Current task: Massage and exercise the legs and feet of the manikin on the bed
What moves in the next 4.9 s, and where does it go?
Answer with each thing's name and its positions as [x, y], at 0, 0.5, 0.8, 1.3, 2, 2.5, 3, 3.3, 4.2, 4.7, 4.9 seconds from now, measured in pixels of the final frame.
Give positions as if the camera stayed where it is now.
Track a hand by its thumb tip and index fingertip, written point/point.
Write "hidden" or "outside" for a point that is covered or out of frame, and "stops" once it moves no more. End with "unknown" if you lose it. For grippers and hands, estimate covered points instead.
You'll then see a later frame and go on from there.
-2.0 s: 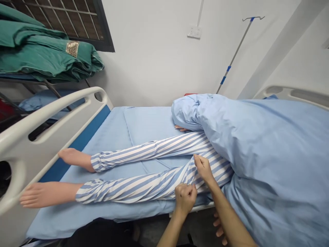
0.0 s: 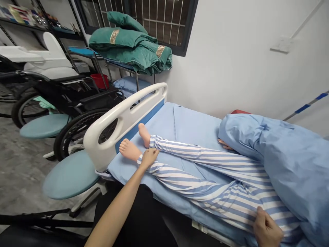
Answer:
left hand: [160, 149]/[155, 155] [153, 160]/[146, 167] [146, 158]/[140, 168] [164, 149]/[158, 156] [164, 161]/[158, 167] [181, 151]/[176, 161] [178, 167]/[173, 174] [182, 166]/[177, 173] [195, 166]/[195, 174] [194, 170]/[193, 178] [202, 168]/[199, 175]

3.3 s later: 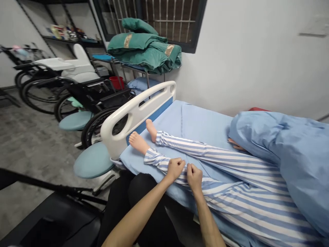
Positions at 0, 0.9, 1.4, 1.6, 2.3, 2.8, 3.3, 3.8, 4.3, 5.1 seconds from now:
left hand: [185, 160]/[179, 167] [197, 162]/[197, 170] [197, 166]/[195, 173] [205, 164]/[200, 171] [213, 167]/[213, 174] [216, 165]/[212, 178] [239, 182]/[236, 193] [237, 182]/[236, 190] [164, 161]/[167, 160] [153, 162]/[162, 154]
right hand: [189, 163]/[192, 173] [206, 162]/[211, 174] [212, 170]/[217, 182] [212, 170]/[216, 182] [225, 170]/[229, 183] [236, 179]/[239, 193] [245, 178]/[244, 190] [290, 200]/[289, 215] [271, 200]/[275, 216] [187, 187]/[190, 168]

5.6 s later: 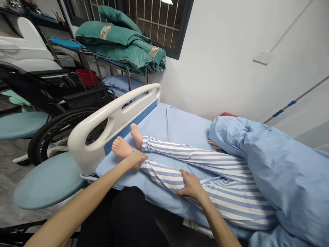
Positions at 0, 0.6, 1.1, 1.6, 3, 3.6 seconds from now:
manikin's left leg in striped pajamas: [182, 183] [176, 184] [176, 187] stops
manikin's right leg in striped pajamas: [190, 154] [190, 154] [190, 155] [191, 157] [191, 137] [191, 156]
left hand: [137, 165]/[144, 161] [137, 151]/[136, 149] [147, 148]/[151, 140] [151, 147]/[151, 142] [172, 113]/[167, 111] [151, 144]/[150, 142]
right hand: [177, 196]/[179, 173] [179, 198]/[181, 176] [159, 154]/[159, 142] [151, 152]/[153, 146] [170, 118]/[171, 111] [156, 146]/[155, 139]

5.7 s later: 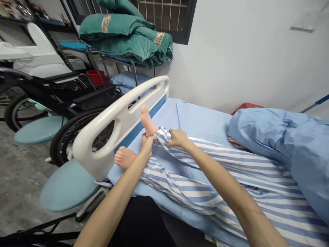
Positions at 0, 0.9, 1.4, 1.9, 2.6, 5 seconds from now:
manikin's left leg in striped pajamas: [195, 196] [195, 196] [195, 196] [195, 196] [195, 196] [215, 188]
manikin's right leg in striped pajamas: [208, 152] [234, 146] [204, 154] [205, 157] [207, 155] [203, 153]
left hand: [157, 139]/[152, 134] [177, 118]/[168, 98] [157, 141]/[150, 139] unknown

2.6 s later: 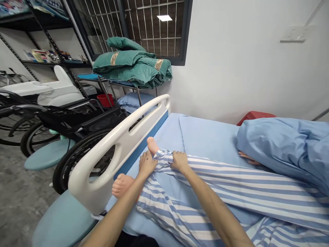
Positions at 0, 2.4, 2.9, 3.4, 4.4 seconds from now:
manikin's left leg in striped pajamas: [193, 224] [234, 235] [207, 227] [206, 220] [221, 244]
left hand: [154, 160]/[152, 155] [162, 170]/[164, 162] [152, 190]/[153, 185] [153, 185]/[153, 181] [141, 204]/[141, 185]
right hand: [172, 164]/[173, 155] [162, 201]/[168, 176] unknown

